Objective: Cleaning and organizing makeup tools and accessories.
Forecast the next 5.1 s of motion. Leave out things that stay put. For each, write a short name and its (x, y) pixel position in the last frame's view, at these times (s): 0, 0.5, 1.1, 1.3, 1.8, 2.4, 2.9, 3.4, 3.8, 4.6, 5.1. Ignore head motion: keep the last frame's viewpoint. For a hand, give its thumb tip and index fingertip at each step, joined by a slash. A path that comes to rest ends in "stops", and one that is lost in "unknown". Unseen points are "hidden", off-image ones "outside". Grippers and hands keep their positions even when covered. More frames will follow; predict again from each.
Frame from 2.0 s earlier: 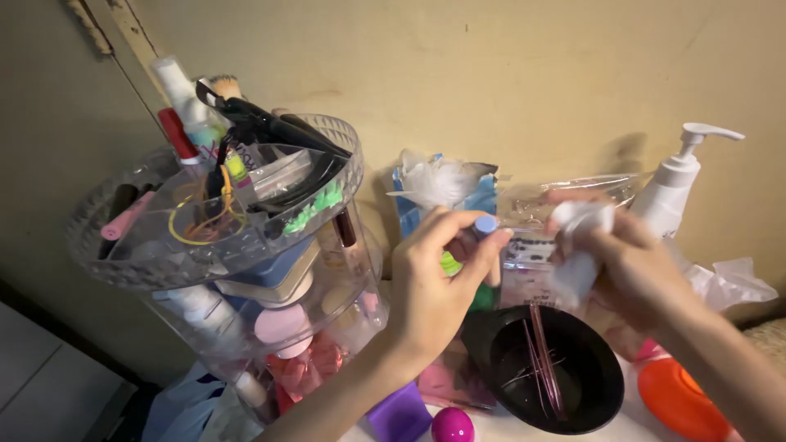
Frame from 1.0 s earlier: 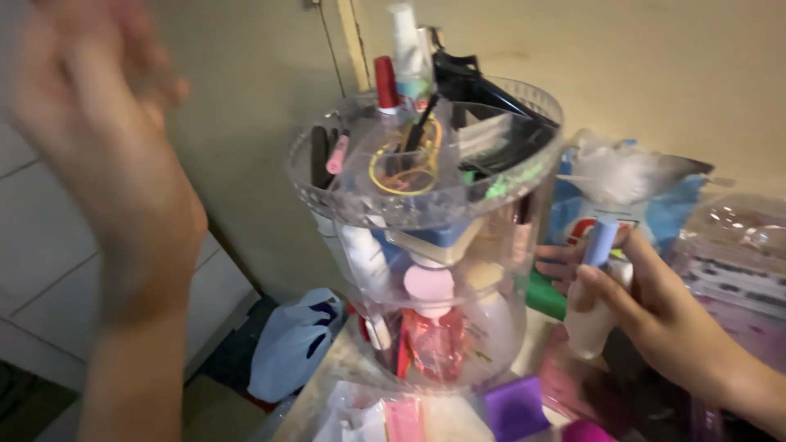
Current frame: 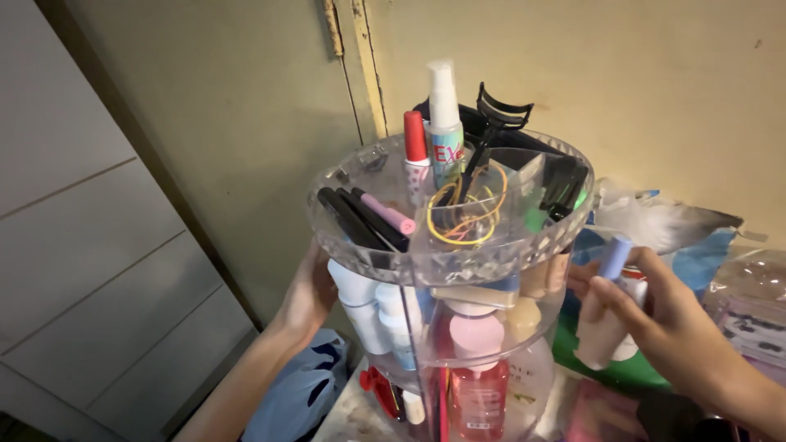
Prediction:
clear rotating makeup organizer: (448, 282) (451, 288) (449, 290) (454, 290) (456, 291) (459, 293) (461, 295) (462, 290) (460, 287) (462, 287) (453, 287)
concealer tube with blue cap: (607, 277) (604, 318) (623, 300) (622, 293) (637, 303) (618, 328) (602, 305) (608, 310) (623, 283) (629, 271) (626, 305)
crumpled white wipe: (601, 334) (603, 381) (622, 362) (617, 356) (636, 368) (623, 393) (599, 360) (604, 371) (618, 340) (622, 337) (631, 368)
left hand: (314, 243)/(350, 234) (324, 245)/(357, 237) (300, 241)/(346, 236) (306, 246)/(352, 247) (313, 249)/(350, 242) (294, 271)/(334, 243) (293, 261)/(333, 247) (309, 265)/(356, 253) (303, 264)/(340, 252) (307, 266)/(342, 253) (316, 265)/(352, 255)
right hand: (598, 286)/(594, 272) (605, 325)/(591, 299) (620, 318)/(621, 295) (617, 308)/(613, 291) (633, 321)/(630, 294) (617, 342)/(600, 314) (593, 310)/(592, 302) (603, 309)/(599, 306) (622, 291)/(613, 281) (630, 284)/(609, 255) (631, 328)/(617, 295)

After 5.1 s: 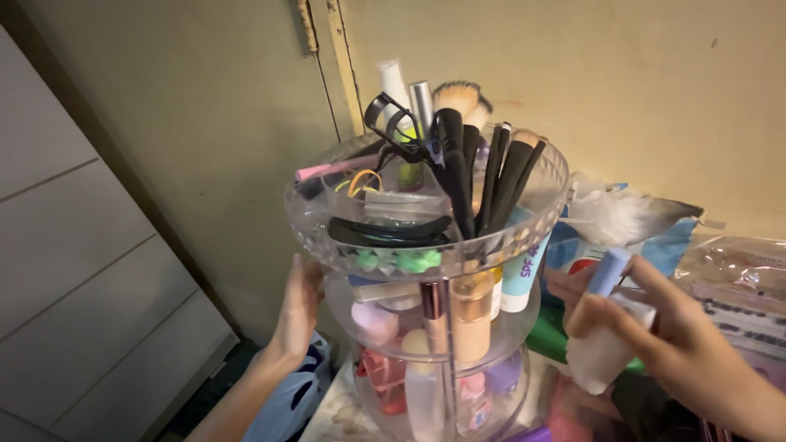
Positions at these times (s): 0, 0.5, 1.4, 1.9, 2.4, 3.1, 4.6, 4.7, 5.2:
concealer tube with blue cap: (598, 291) (575, 270) (562, 271) (624, 250) (612, 261) (599, 282) (601, 247) (598, 244) (609, 237)
crumpled white wipe: (603, 351) (576, 326) (587, 346) (621, 321) (618, 331) (621, 359) (596, 309) (593, 308) (595, 296)
left hand: (295, 263)/(333, 251) (293, 265)/(331, 251) (316, 252)/(326, 252) (291, 245)/(296, 212) (293, 293)/(279, 235) (338, 379)/(332, 306) (317, 253)/(313, 243) (316, 263)/(313, 256) (371, 330)/(367, 303)
right hand: (603, 313)/(589, 281) (571, 277)/(563, 265) (544, 278)/(567, 312) (590, 251)/(584, 264) (578, 260)/(575, 274) (575, 290)/(561, 288) (566, 241)/(574, 267) (568, 241)/(567, 258) (575, 233)/(565, 238)

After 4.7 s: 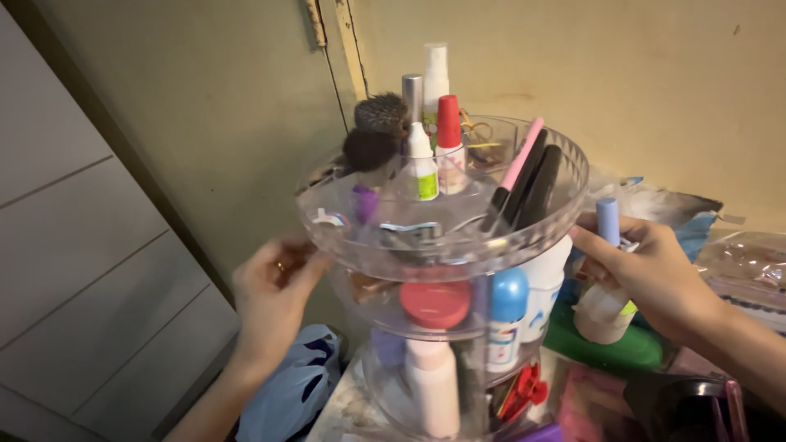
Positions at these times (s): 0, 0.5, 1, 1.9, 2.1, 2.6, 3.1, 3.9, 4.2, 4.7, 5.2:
concealer tube with blue cap: (609, 236) (621, 228) (644, 228) (600, 217) (617, 222) (628, 231) (659, 221) (558, 241) (559, 238) (552, 244) (549, 250)
crumpled white wipe: (604, 301) (606, 289) (624, 293) (590, 281) (601, 277) (627, 289) (672, 268) (624, 263) (625, 251) (619, 250) (617, 254)
left hand: (320, 256)/(317, 248) (378, 322)/(374, 294) (333, 306)/(324, 286) (353, 302)/(345, 277) (365, 307)/(357, 281) (336, 285)/(323, 262) (395, 309)/(389, 289) (439, 320)/(438, 308) stops
right hand: (578, 232)/(577, 250) (586, 224)/(575, 230) (601, 219)/(584, 227) (598, 205)/(579, 206) (621, 202)/(597, 202) (636, 212)/(601, 216) (688, 209)/(666, 197) (578, 247)/(581, 225) (563, 244)/(575, 225) (560, 242)/(575, 229) (554, 249)/(575, 234)

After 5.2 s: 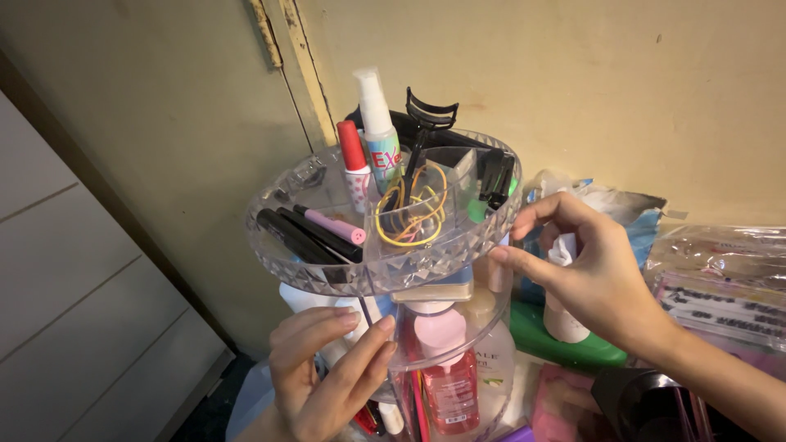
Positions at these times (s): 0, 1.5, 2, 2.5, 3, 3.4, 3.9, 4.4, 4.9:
clear rotating makeup organizer: (395, 289) (393, 283) (378, 276) stops
crumpled white wipe: (561, 255) (568, 280) (617, 279) outside outside outside outside outside outside
left hand: (389, 336)/(382, 324) (527, 354)/(496, 293) (587, 380)/(560, 310) (704, 395)/(722, 386) (726, 415)/(724, 420) (727, 433)/(726, 432) (722, 438)/(723, 438) (776, 424)/(770, 404) outside
right hand: (503, 254)/(521, 238) (516, 274)/(521, 263) (566, 257)/(560, 254) outside outside outside outside outside outside

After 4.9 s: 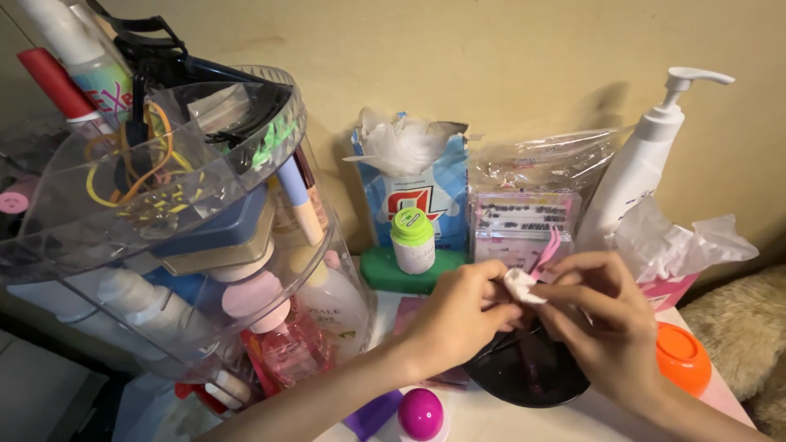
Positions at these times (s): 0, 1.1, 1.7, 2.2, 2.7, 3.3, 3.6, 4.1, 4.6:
crumpled white wipe: (524, 287) (492, 252) (544, 174) (522, 209) (538, 196) (489, 232) (509, 211) (490, 227) (503, 219)
pink curved tweezers: (544, 255) (514, 240) (473, 261) (451, 251) (460, 250) (501, 235) (492, 243) (480, 220) (497, 234)
left hand: (518, 305)/(522, 292) (492, 292)/(487, 275) (461, 285)/(455, 272) (432, 260)/(429, 259) (420, 262)/(426, 256) (480, 264)/(483, 263) (480, 263)/(482, 265) (473, 251)/(477, 253) (480, 271)/(489, 269)
right hand: (542, 307)/(539, 289) (540, 289)/(527, 262) (580, 188)/(586, 171) (521, 199)/(496, 174) (538, 205)/(515, 188) (493, 249)/(482, 213) (519, 225)/(515, 192) (523, 223)/(506, 208) (517, 238)/(512, 211)

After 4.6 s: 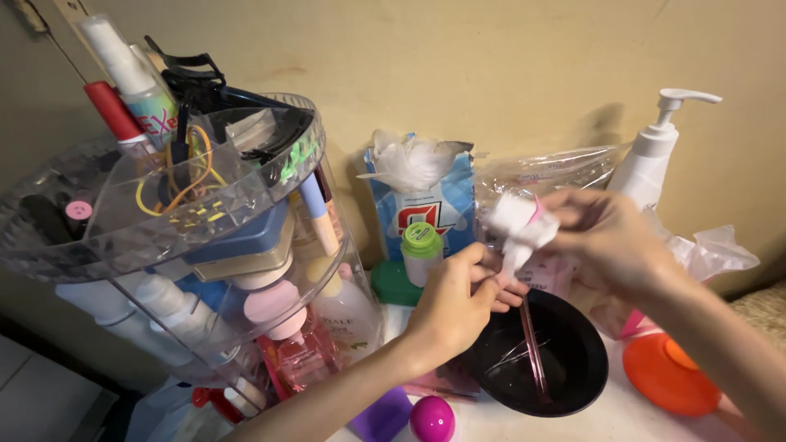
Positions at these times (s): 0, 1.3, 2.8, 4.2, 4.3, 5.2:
crumpled white wipe: (521, 226) (524, 224) (544, 186) (563, 172) (524, 203) (534, 203)
pink curved tweezers: (521, 233) (508, 219) stops
left hand: (501, 274)/(510, 273) (492, 251)/(506, 249) (492, 249)/(507, 257) (495, 257)/(508, 260) (487, 252)/(502, 255) (475, 248)/(482, 219)
right hand: (535, 243)/(530, 219) (552, 220)/(543, 193) (555, 204)/(554, 187) (588, 178)/(593, 155) (556, 203)/(550, 178) (549, 210)/(565, 206)

